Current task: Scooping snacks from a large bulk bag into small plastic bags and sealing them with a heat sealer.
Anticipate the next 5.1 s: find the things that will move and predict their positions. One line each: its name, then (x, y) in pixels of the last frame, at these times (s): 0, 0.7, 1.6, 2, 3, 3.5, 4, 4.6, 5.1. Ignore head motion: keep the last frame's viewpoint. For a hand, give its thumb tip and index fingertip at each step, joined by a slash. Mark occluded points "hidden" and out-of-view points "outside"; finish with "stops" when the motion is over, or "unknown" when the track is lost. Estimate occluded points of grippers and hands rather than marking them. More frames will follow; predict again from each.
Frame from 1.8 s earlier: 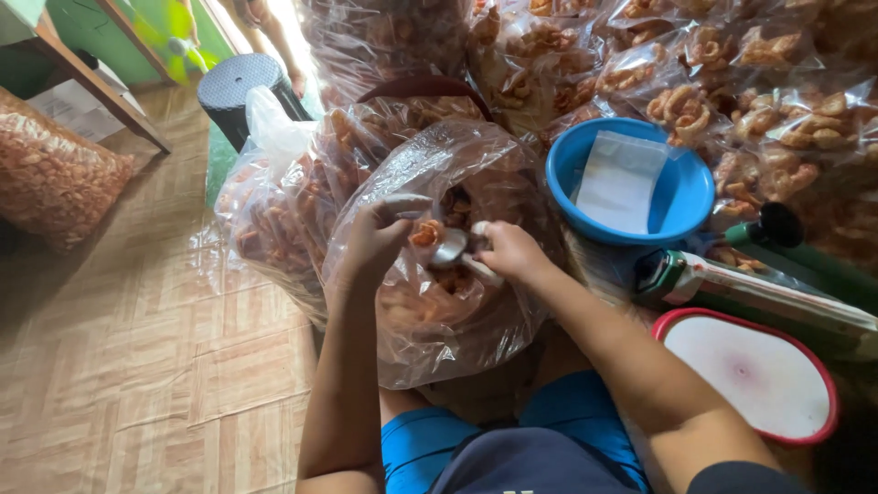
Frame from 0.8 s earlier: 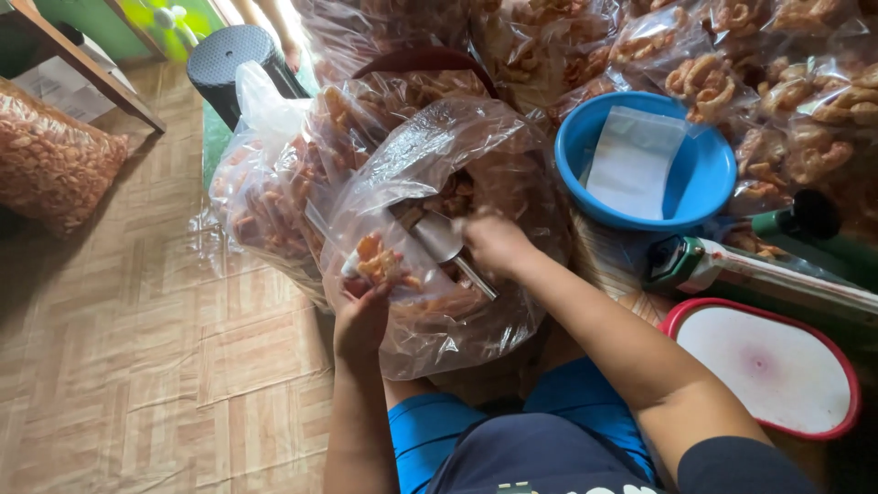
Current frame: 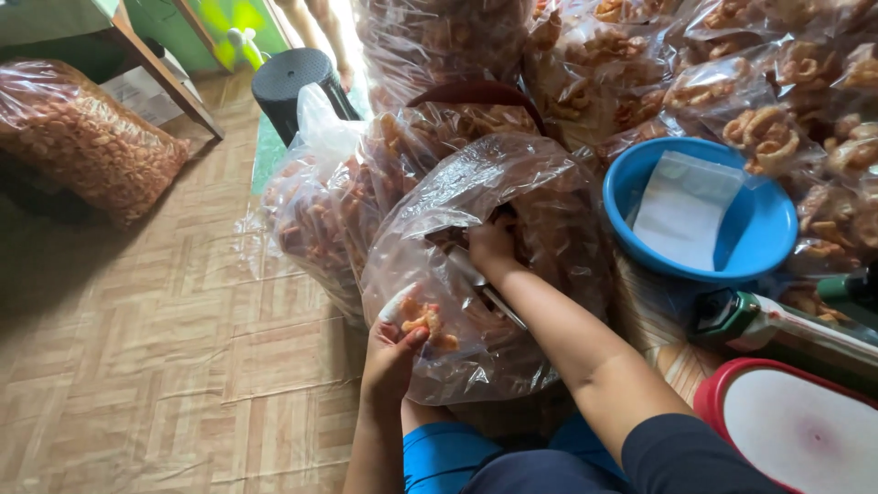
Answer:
small clear snack bag: (421, 318) (441, 310) (520, 306) (529, 292) outside outside (867, 400) (851, 419) (832, 422)
green heat sealer: (798, 329) (798, 329) (798, 329) (798, 329) (798, 329) (798, 329) (798, 329) (798, 329) outside
left hand: (425, 332)/(413, 289) (460, 328)/(437, 286) (517, 338)/(497, 291) (531, 336)/(516, 288) outside outside (769, 303)/(759, 271) (806, 326)/(830, 301) (815, 295)/(837, 302)
right hand: (474, 242)/(478, 241) (488, 251)/(492, 241) (523, 290)/(554, 289) (608, 274)/(609, 236) outside outside outside outside/(876, 308) outside

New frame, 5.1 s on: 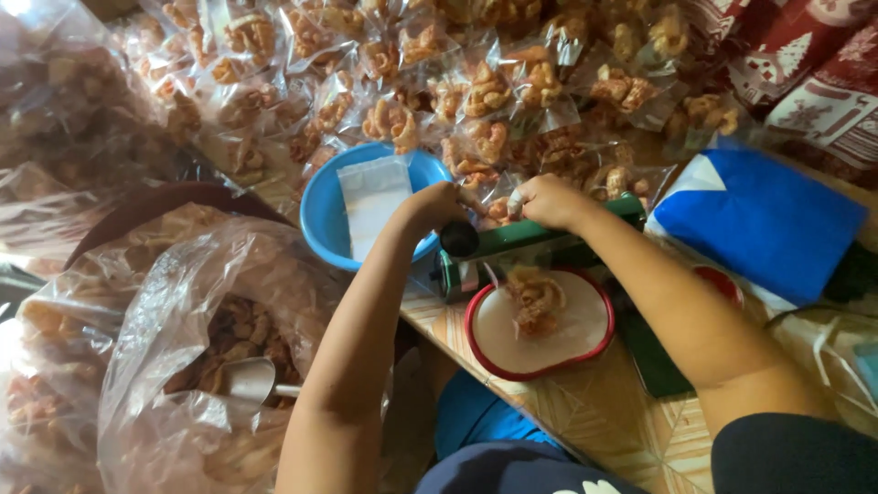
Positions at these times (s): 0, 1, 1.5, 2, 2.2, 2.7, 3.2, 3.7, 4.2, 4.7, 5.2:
small clear snack bag: (532, 295) (529, 289) (532, 287) (562, 307) (826, 314) hidden hidden hidden hidden hidden hidden
green heat sealer: (540, 244) (552, 241) (555, 241) (549, 241) (520, 232) stops
left hand: (466, 224)/(480, 219) (505, 179)/(487, 199) (508, 174)/(489, 196) (532, 141)/(516, 176) (502, 126)/(511, 144) (377, 222)/(373, 208) (388, 272)/(404, 252) (393, 241)/(379, 220) (378, 238)/(365, 216) (348, 210)/(347, 200) (341, 219)/(345, 196)
right hand: (526, 216)/(507, 218) (563, 284)/(558, 257) (528, 297)/(524, 254) (575, 334)/(567, 281) (756, 300)/(759, 240) (673, 28)/outside (636, 212)/(644, 172) (611, 241)/(613, 206) (599, 255)/(600, 221) (604, 259)/(604, 226) (592, 267)/(590, 230)

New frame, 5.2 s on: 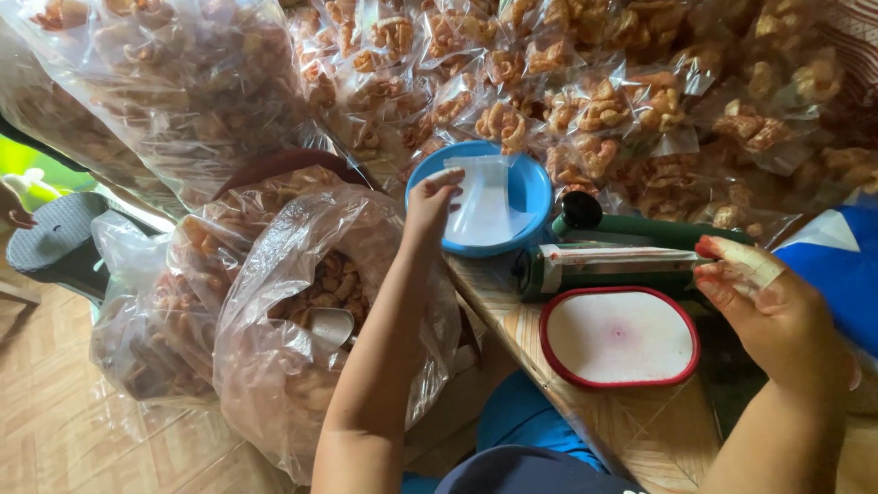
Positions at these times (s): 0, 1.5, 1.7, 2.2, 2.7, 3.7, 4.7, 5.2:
metal scoop: (332, 325) (320, 271) (315, 268) (317, 296) (322, 313) (306, 297) (343, 273) (321, 271)
small clear snack bag: (477, 203) (229, 359) (227, 356) (238, 361) (240, 366) (228, 358) (309, 294) (305, 289)
left hand: (451, 191)/(460, 172) (232, 392)/(215, 377) (235, 393)/(217, 373) (239, 392)/(217, 362) (238, 394)/(226, 367) (223, 374)/(201, 337) (297, 287)/(279, 263) (302, 281)/(279, 258)
right hand: (701, 287)/(707, 249) (342, 265)/(342, 264) (346, 277)/(331, 272) (345, 276)/(344, 278) (349, 295)/(341, 296) (337, 319)/(331, 304) (393, 277)/(384, 269) (351, 244)/(354, 253)

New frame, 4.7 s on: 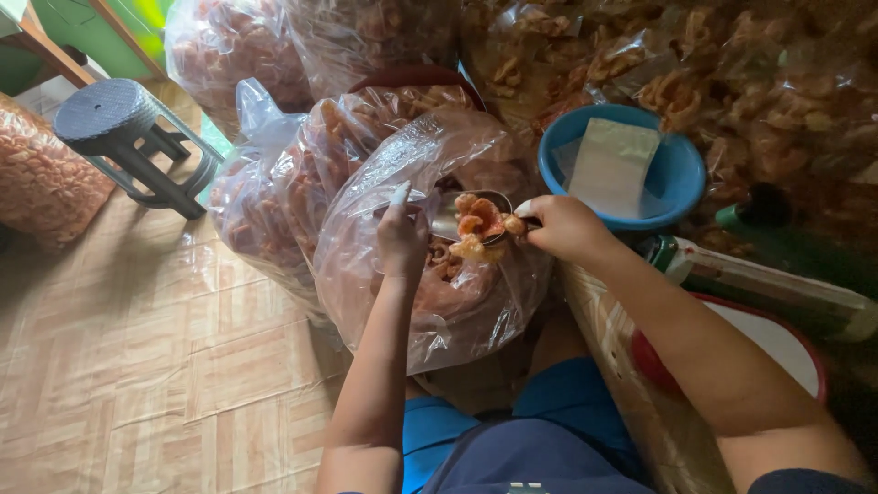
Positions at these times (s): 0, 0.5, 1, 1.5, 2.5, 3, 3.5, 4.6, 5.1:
metal scoop: (480, 217) (455, 207) (462, 194) (450, 181) (420, 245) stops
small clear snack bag: (432, 226) (427, 219) (424, 218) (416, 210) (414, 228) (456, 273) (422, 273) (445, 290) (456, 287)
orange snack piece: hidden hidden hidden hidden hidden hidden hidden (519, 259) (560, 296)
left hand: (423, 215)/(414, 186) (427, 211)/(413, 181) (407, 198)/(411, 194) (401, 210)/(387, 175) (391, 220)/(374, 176) (445, 277)/(403, 227) (433, 307)/(415, 270) (462, 323)/(437, 271) (465, 323)/(442, 270)
right hand: (527, 238)/(517, 226) (491, 190)/(490, 199) (508, 189)/(505, 194) (488, 225)/(495, 221) (432, 272)/(446, 204) (463, 234)/(452, 217) (480, 308)/(481, 298) (533, 256)/(539, 246) (590, 302)/(610, 255)

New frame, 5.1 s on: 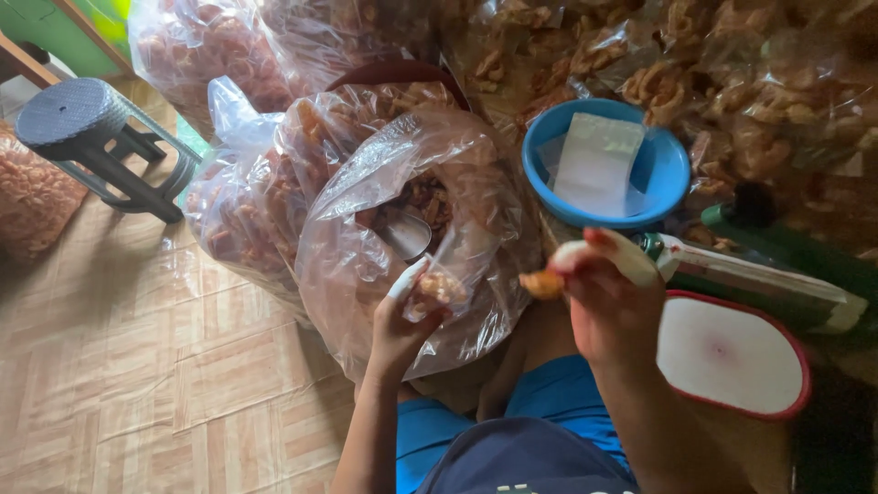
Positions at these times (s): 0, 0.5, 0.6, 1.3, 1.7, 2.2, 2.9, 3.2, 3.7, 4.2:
small clear snack bag: (442, 281) (362, 296) (358, 296) (325, 299) (318, 297) (332, 291) (436, 249) (473, 239) (586, 231) (749, 308)
orange snack piece: hidden hidden hidden hidden hidden hidden (450, 215) (478, 235) hidden hidden
left hand: (451, 316)/(427, 265) (373, 333)/(341, 292) (369, 330)/(336, 290) (341, 327)/(309, 291) (335, 325)/(305, 293) (350, 318)/(313, 281) (452, 286)/(419, 236) (480, 284)/(448, 226) (586, 279)/(560, 207) (730, 338)/(752, 273)
right hand: (570, 288)/(588, 242) (630, 429)/(643, 410) (613, 412)/(626, 384) (407, 217)/(403, 218) (364, 198)/(366, 191) (342, 208)/(345, 213) (448, 220)/(445, 183) (531, 211)/(528, 171) (595, 265)/(595, 223) (777, 319)/(791, 290)

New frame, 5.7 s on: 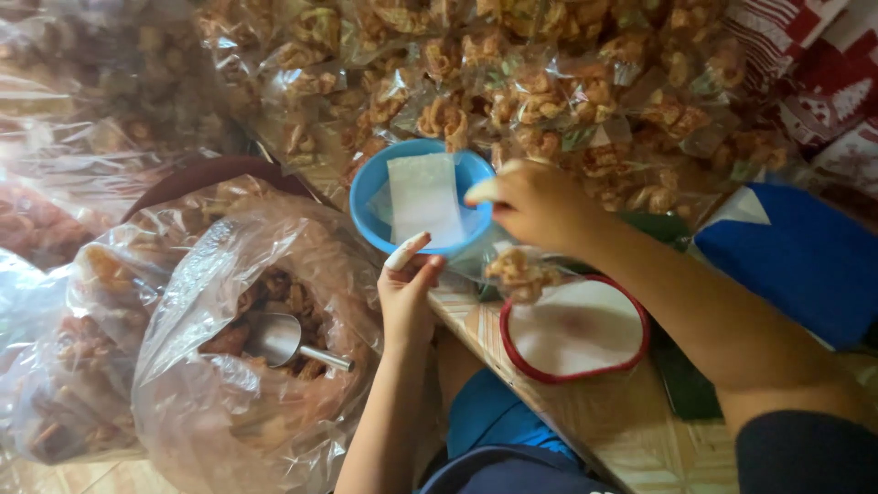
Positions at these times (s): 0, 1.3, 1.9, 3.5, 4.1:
small clear snack bag: (519, 269) (587, 295) (589, 290) hidden hidden
green heat sealer: (617, 247) (586, 258) (590, 238) (580, 248) (580, 248)
left hand: (444, 260)/(427, 235) (553, 215)/(533, 203) (565, 182)/(538, 153) (471, 227)/(450, 235) (443, 230)/(432, 212)
right hand: (494, 218)/(492, 209) (579, 225)/(568, 216) (629, 291)/(622, 274) outside (522, 296)/(519, 244)

